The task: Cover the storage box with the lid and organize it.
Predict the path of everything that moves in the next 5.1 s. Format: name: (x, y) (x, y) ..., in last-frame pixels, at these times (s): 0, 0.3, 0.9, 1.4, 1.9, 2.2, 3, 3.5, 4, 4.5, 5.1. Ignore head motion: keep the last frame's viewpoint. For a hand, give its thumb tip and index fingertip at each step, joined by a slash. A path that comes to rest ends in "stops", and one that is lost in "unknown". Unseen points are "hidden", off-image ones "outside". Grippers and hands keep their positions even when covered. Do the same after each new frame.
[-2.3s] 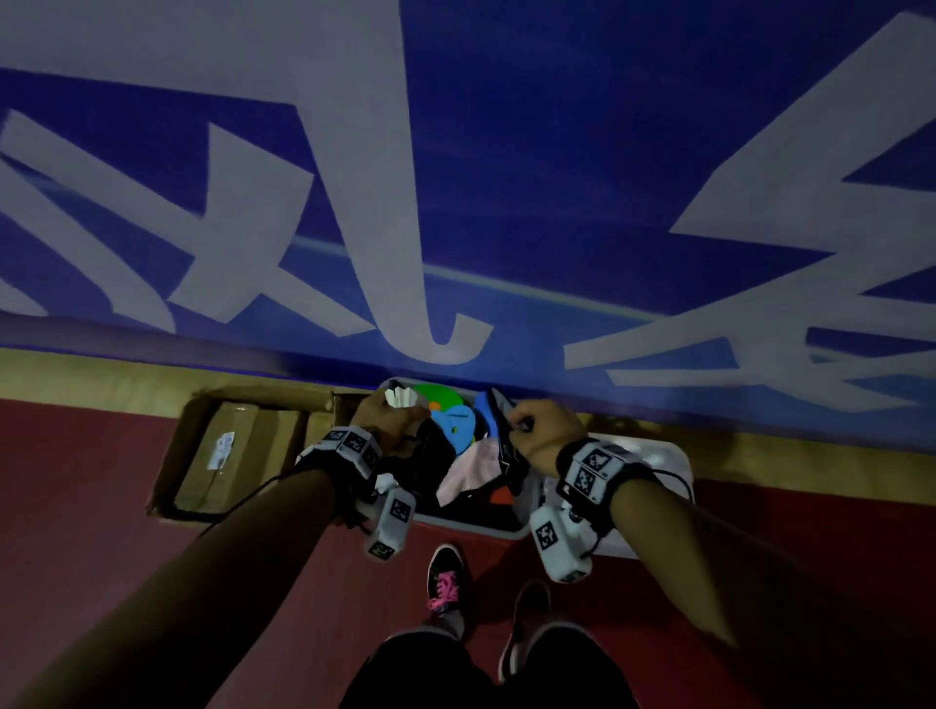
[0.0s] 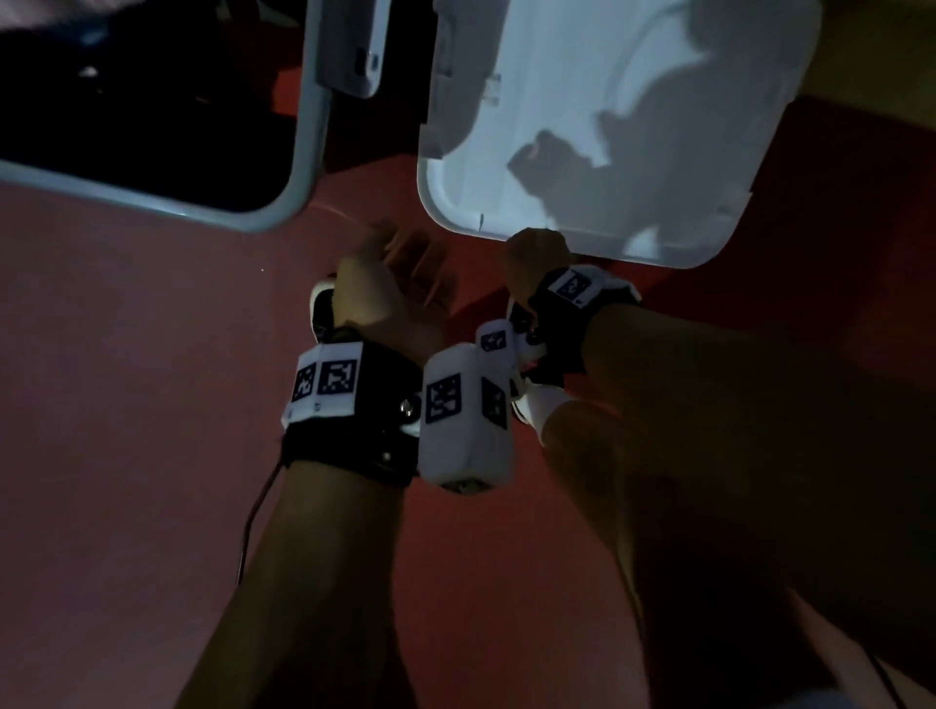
white plastic lid: (614, 110) (573, 121) (610, 90) hidden hidden hidden hidden outside outside outside outside
left hand: (397, 229)/(403, 233) (393, 203)/(409, 201) (387, 214)/(400, 205) (290, 238)/(323, 219) outside outside unknown
right hand: (510, 258)/(514, 257) (467, 279)/(479, 260) (529, 215)/(524, 213) outside unknown

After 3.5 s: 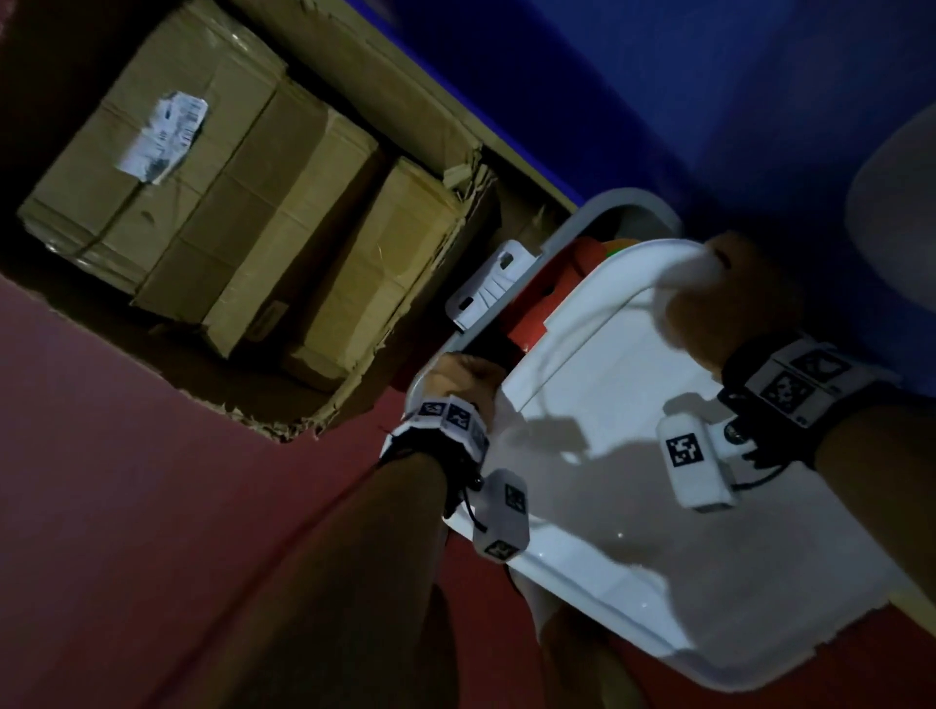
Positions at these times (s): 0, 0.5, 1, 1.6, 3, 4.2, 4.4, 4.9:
white plastic lid: (680, 468) (630, 430) (612, 462) (631, 450) (670, 529) (877, 624) (874, 617) (837, 589)
left hand: (496, 388)/(496, 371) (460, 334)/(449, 335) (470, 357)/(451, 311) (489, 336)/(477, 305) (477, 428)/(451, 374) (763, 588)/(803, 512) (764, 582)/(808, 502) (750, 567)/(792, 505)
right hand: (673, 291)/(682, 267) (661, 215)/(668, 199) (575, 314)/(617, 215) (534, 293)/(572, 202) (508, 419)/(546, 319) (818, 582)/(786, 539) (792, 558)/(794, 551) (796, 556)/(813, 549)

